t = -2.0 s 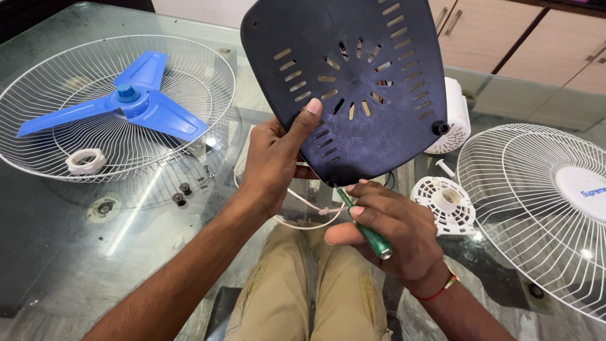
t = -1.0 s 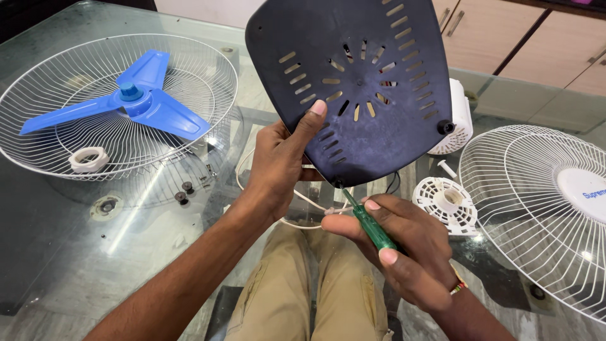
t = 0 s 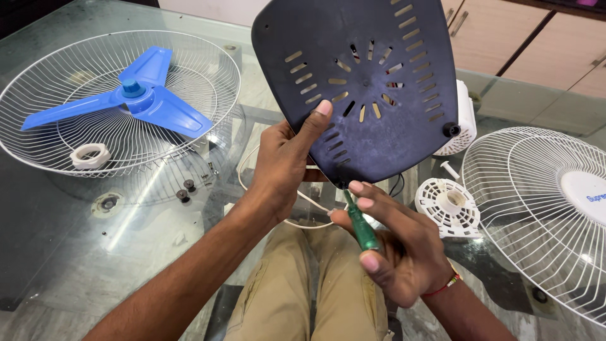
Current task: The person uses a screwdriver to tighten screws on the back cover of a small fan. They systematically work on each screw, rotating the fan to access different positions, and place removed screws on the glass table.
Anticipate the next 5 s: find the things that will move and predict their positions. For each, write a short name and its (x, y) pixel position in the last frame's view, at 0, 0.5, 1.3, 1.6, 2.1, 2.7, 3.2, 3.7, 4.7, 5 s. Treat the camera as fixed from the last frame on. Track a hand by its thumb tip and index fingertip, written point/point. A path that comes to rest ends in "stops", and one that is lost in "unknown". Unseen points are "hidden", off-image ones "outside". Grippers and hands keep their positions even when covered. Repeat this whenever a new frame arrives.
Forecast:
right hand: (364, 254)/(364, 198) (375, 247)/(361, 204) (359, 260)/(352, 210) (381, 249)/(371, 209) (388, 248)/(374, 230) (373, 252)/(368, 208) (378, 245)/(362, 208) (363, 249)/(356, 212) (380, 246)/(371, 214) (360, 246)/(367, 210)

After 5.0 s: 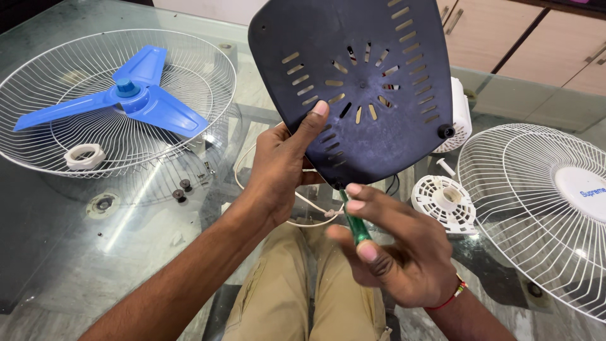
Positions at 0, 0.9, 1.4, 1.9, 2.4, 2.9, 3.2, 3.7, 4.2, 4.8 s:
green-handled screwdriver: (355, 223) (363, 220) (364, 212) (363, 212) (365, 208) (357, 205) (361, 210) (362, 215) stops
right hand: (356, 245)/(363, 209) (373, 239)/(375, 205) (353, 229)/(371, 222) (356, 245)/(372, 228) (371, 233)/(379, 223) (348, 229)/(358, 215) (358, 225)/(357, 217) (358, 244)/(370, 227) (375, 246)/(374, 204) (357, 240)/(373, 214)

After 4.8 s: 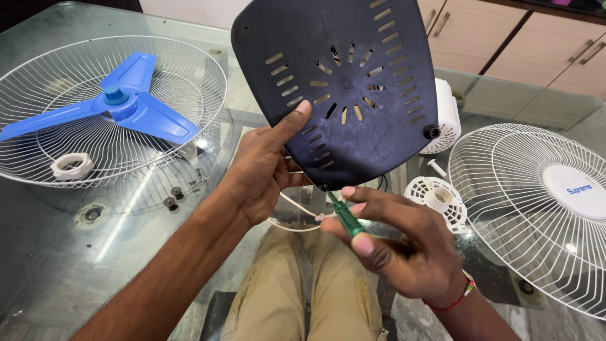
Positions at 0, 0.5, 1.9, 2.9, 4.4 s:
green-handled screwdriver: (346, 217) (345, 230) (345, 225) (337, 237) (346, 233)
right hand: (344, 240)/(359, 214) (341, 253)/(346, 219) (335, 239)/(353, 221) (336, 264)/(352, 227) (343, 242)/(354, 245)

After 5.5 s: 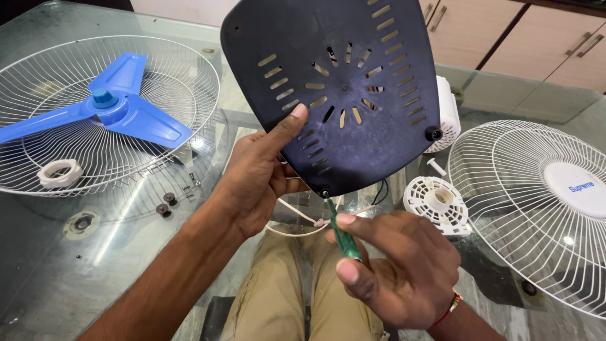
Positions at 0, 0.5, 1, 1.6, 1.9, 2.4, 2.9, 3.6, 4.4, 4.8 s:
green-handled screwdriver: (343, 237) (340, 241) (342, 236) (348, 238) (354, 237) (351, 242) (359, 244) (357, 240) (362, 210) (364, 228)
right hand: (337, 256)/(347, 233) (320, 250)/(331, 269) (319, 247)/(343, 240) (328, 248)/(345, 263) (345, 251)/(356, 249) (340, 245)/(352, 255) (348, 247)/(342, 247) (363, 247)/(356, 231) (342, 206)/(347, 182) (331, 205)/(336, 196)

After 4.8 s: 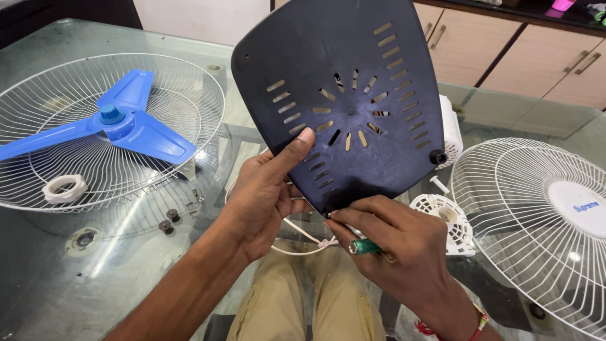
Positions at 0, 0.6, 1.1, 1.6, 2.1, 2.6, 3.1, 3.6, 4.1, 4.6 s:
fan base with black vented cover: (341, 106) (340, 110) (341, 111) (339, 111) (345, 124) (347, 166) (344, 193) (325, 197) (329, 206) (329, 206)
green-handled screwdriver: (365, 246) (351, 241) (351, 231) (419, 187) (482, 169) (465, 183) (441, 192) (479, 200) (450, 199) (447, 220)
small black rubber foot with screw: (330, 215) (327, 220) (348, 204) (369, 190) (421, 161) (410, 193) (411, 196) (412, 199) (376, 194) (366, 207)
left hand: (304, 136)/(322, 154) (305, 137)/(320, 158) (307, 138)/(323, 159) (303, 134)/(320, 155) (304, 148)/(312, 165) (304, 186)/(311, 182) (299, 224)/(309, 209) (287, 193)/(272, 166) (343, 205)/(345, 186) (357, 198)/(362, 199)
right hand: (332, 223)/(337, 214) (340, 228)/(337, 217) (343, 226)/(339, 216) (380, 192)/(372, 192) (432, 166)/(430, 167) (421, 197)/(420, 199) (399, 207)/(405, 213) (420, 205)/(424, 201) (381, 204)/(389, 186) (377, 210)/(387, 196)

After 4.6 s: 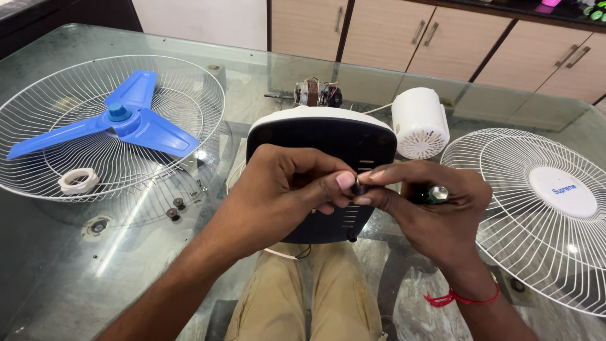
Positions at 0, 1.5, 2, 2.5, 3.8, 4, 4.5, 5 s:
green-handled screwdriver: (433, 195) (412, 194) (407, 198) (406, 201) (433, 210) (421, 240) (363, 265) (384, 266)
left hand: (348, 177)/(354, 179) (189, 174)/(173, 172) (191, 201)/(184, 201) (185, 214)/(180, 212) (277, 173)/(286, 140) (311, 175)/(315, 86) (306, 180)/(293, 103) (314, 169)/(291, 111)
right hand: (369, 190)/(377, 175) (363, 186)/(368, 175) (364, 193)/(369, 184) (363, 196)/(367, 186) (444, 183)/(408, 203) (407, 221)/(402, 224) (365, 265)/(361, 259) (388, 264)/(381, 256)

